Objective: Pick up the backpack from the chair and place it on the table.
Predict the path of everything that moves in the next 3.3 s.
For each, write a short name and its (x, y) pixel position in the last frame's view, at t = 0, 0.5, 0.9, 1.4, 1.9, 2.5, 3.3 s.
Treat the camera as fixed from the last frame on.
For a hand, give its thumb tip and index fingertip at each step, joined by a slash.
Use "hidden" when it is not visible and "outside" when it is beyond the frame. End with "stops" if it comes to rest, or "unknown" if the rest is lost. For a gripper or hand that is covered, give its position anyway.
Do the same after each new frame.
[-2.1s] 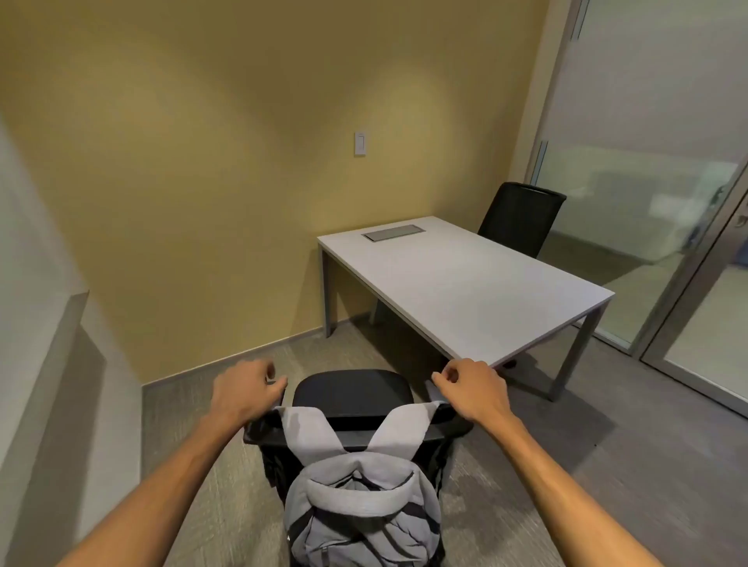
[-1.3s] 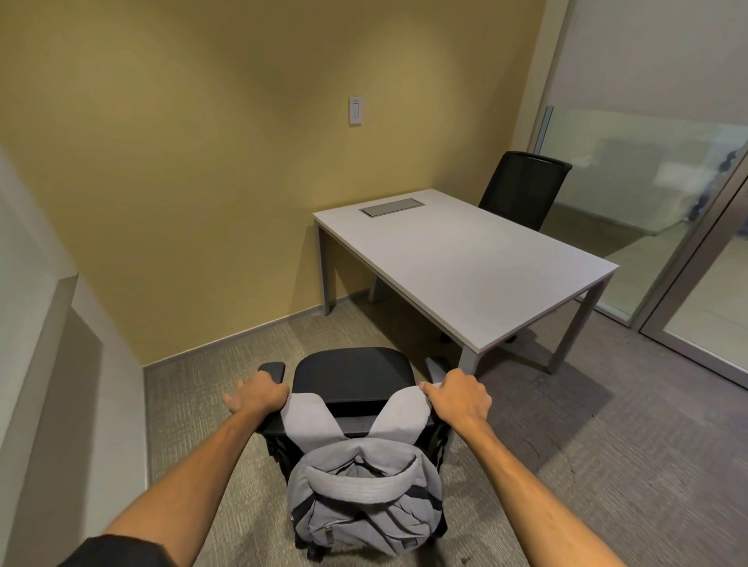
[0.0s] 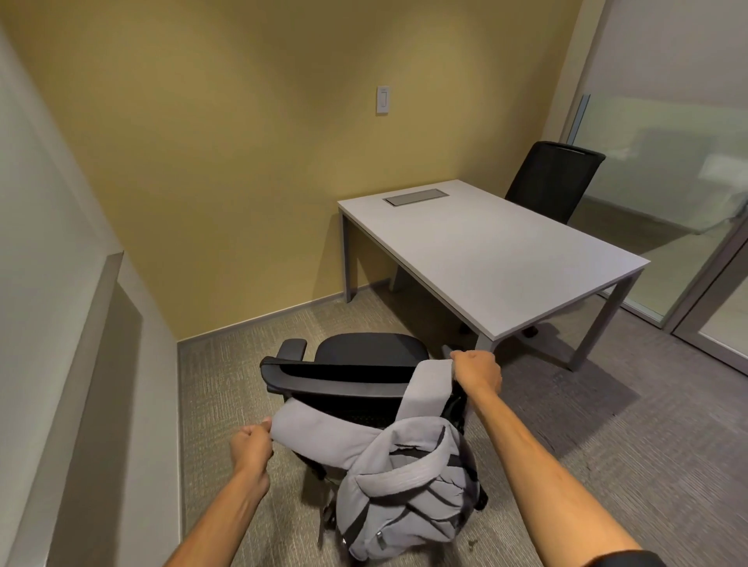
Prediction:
gray backpack: (407, 485) (464, 457) (512, 428) (568, 391) (570, 333) (514, 236) (332, 176)
left hand: (272, 425)/(273, 432) (358, 410)/(347, 422) (473, 462)/(433, 403) (481, 336)/(485, 331) (481, 240)/(487, 245) (429, 112)/(431, 128) (294, 160)/(296, 170)
right hand: (457, 355)/(455, 367) (525, 336)/(521, 337) (589, 243)/(587, 249) (705, 193)/(710, 203) (673, 217)/(616, 228) (576, 198)/(570, 188) (398, 145)/(415, 155)

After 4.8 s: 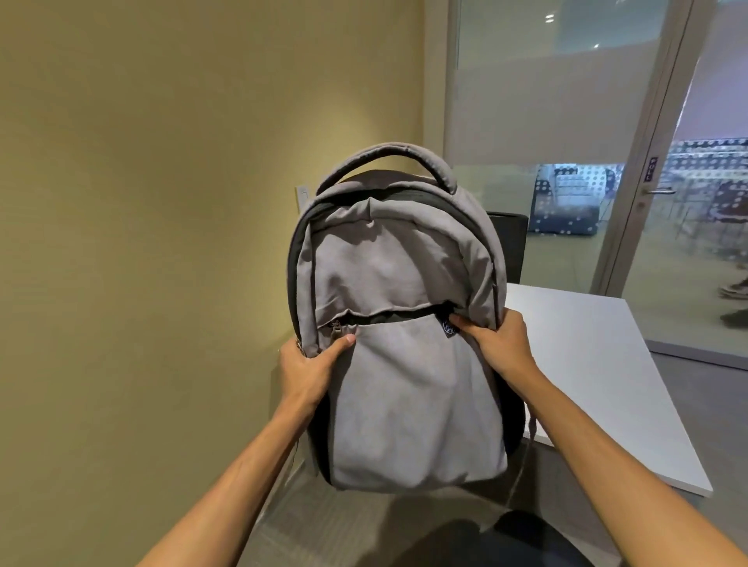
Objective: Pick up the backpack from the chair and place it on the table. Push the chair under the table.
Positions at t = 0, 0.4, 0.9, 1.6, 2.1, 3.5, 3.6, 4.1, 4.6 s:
gray backpack: (403, 330) (373, 311) (322, 276) (322, 289) (319, 289) (324, 294) stops
black office chair with armrests: (514, 546) (514, 546) (514, 546) (514, 546) (514, 546) (514, 546) (514, 546) (514, 546) outside
left hand: (352, 335)/(333, 351) (331, 307)/(322, 320) (298, 281)/(296, 293) (309, 290)/(305, 297) (310, 289)/(304, 301) (459, 382)/(458, 390) (488, 403)/(487, 413) outside outside
right hand: (450, 311)/(467, 309) (401, 282)/(414, 283) (340, 258)/(349, 257) (332, 271)/(341, 269) (334, 268)/(349, 268) (507, 348)/(515, 353) (542, 365)/(549, 372) outside outside

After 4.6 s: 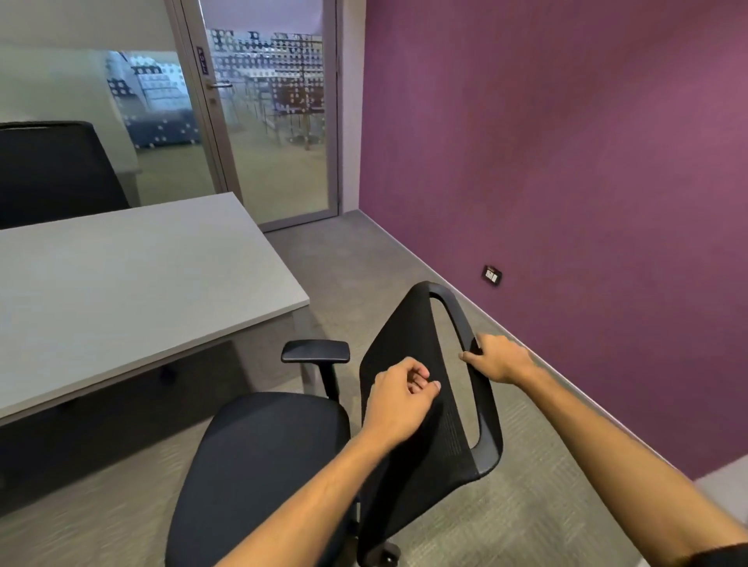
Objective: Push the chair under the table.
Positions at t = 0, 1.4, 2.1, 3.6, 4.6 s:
black office chair with armrests: (351, 444) (235, 487) (128, 480) (38, 406) outside
left hand: (441, 387)/(436, 382) (306, 520)/(312, 425) (67, 530)/(46, 537) outside outside
right hand: (457, 351)/(473, 350) (357, 417)/(355, 405) (177, 457)/(208, 429) (87, 361)/(108, 355) outside/(36, 271)

